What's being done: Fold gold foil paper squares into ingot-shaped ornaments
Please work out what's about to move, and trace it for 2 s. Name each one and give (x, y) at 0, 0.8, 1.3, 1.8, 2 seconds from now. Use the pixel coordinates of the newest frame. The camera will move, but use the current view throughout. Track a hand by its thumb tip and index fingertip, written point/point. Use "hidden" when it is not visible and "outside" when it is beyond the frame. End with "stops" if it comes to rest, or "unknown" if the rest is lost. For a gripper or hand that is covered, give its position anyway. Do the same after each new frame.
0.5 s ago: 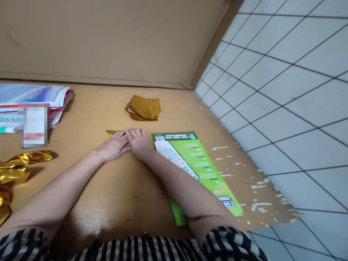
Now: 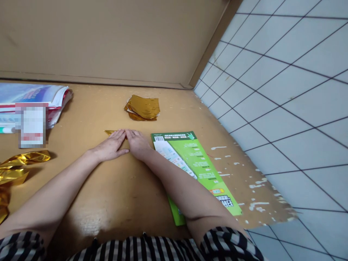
left hand: (128, 150)/(128, 133) (117, 137)/(114, 134) (110, 131)/(111, 132) stops
right hand: (126, 144)/(125, 130) (131, 138)/(128, 131) (129, 134)/(130, 135) stops

